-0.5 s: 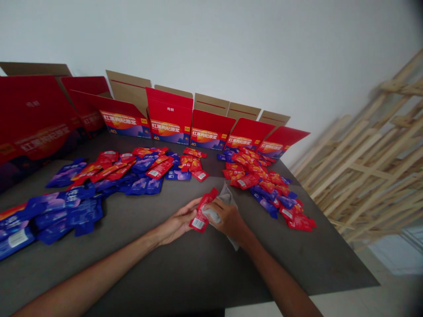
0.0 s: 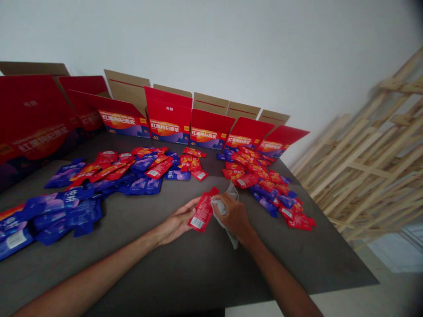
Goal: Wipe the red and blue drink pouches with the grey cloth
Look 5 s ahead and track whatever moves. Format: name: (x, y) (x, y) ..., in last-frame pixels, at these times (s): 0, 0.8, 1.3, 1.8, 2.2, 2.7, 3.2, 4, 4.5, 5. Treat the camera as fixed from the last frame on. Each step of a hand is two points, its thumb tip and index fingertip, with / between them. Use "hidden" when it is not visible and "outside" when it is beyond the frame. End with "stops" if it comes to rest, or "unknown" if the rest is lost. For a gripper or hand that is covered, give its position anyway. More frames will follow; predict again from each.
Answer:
grey cloth: (226, 212) (236, 227) (238, 218) (239, 211) (225, 225) (223, 225) (223, 225) (214, 225) stops
red drink pouch: (203, 210) (217, 192) hidden hidden hidden hidden hidden hidden hidden hidden
blue drink pouch: (153, 186) (153, 186) (153, 186) (153, 186) (153, 186) (158, 183) (181, 193) (195, 205) (197, 210) (196, 209)
left hand: (197, 210)/(204, 198) (197, 209)/(204, 198) (194, 204)/(201, 196) (196, 207)/(204, 199) (183, 203)/(192, 199) (170, 197)/(168, 190) (182, 205)/(177, 188) (186, 209)/(195, 201) (188, 210)/(200, 200) (189, 209)/(199, 199)
right hand: (215, 205)/(213, 201) (225, 194)/(226, 197) unknown

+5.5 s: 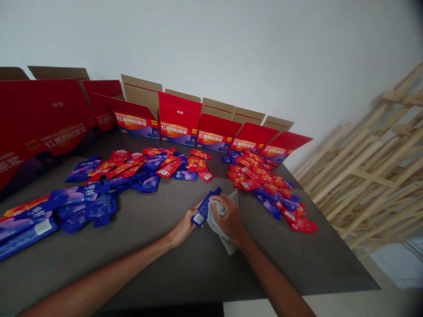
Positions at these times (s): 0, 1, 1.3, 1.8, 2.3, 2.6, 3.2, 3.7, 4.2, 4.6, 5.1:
blue drink pouch: (205, 208) (205, 208) (205, 205) (205, 209) (199, 201) (202, 206) (200, 213) (202, 218) (200, 215) stops
left hand: (198, 209)/(210, 200) (201, 210)/(210, 199) (199, 208)/(209, 196) (200, 209)/(210, 199) (193, 200)/(201, 200) (201, 206)/(203, 196) (200, 203)/(210, 204) (204, 207)/(210, 207) (202, 205)/(209, 204) stops
right hand: (213, 205)/(210, 200) (212, 207)/(208, 202) (203, 220)/(198, 215) (215, 203)/(212, 199) (208, 214)/(204, 209) (218, 205)/(214, 201) (205, 225)/(198, 220) (212, 209)/(208, 204) (206, 216)/(202, 210) (205, 221)/(200, 216) (203, 221)/(198, 216)

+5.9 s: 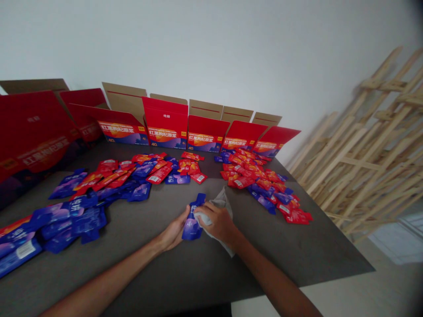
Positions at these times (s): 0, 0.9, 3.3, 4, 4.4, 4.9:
grey cloth: (219, 217) (220, 220) hidden (231, 217) (230, 211) (228, 215)
blue drink pouch: (194, 218) (196, 221) hidden (262, 182) stops
blue drink pouch: (139, 192) (139, 192) (139, 192) (138, 191) (149, 193) (163, 197)
left hand: (192, 206)/(205, 211) (194, 208)/(206, 211) (192, 206)/(199, 200) (164, 200)/(157, 194) (172, 203)/(168, 198) (169, 205)/(161, 190)
right hand: (198, 218)/(194, 213) (203, 211)/(199, 206) unknown

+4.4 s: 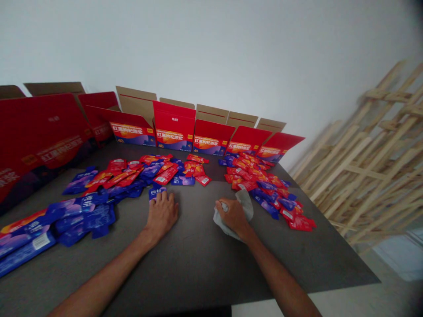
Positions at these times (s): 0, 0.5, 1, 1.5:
grey cloth: (233, 214) (232, 218) (218, 217) (218, 219)
blue drink pouch: (157, 193) (169, 197) (197, 205) (202, 212)
left hand: (177, 204)/(173, 199) (174, 205)/(167, 190) (194, 207)/(201, 203) (198, 211)/(205, 203)
right hand: (217, 203)/(217, 209) (216, 209)/(215, 202) (206, 218)/(203, 211) (204, 223)/(199, 217)

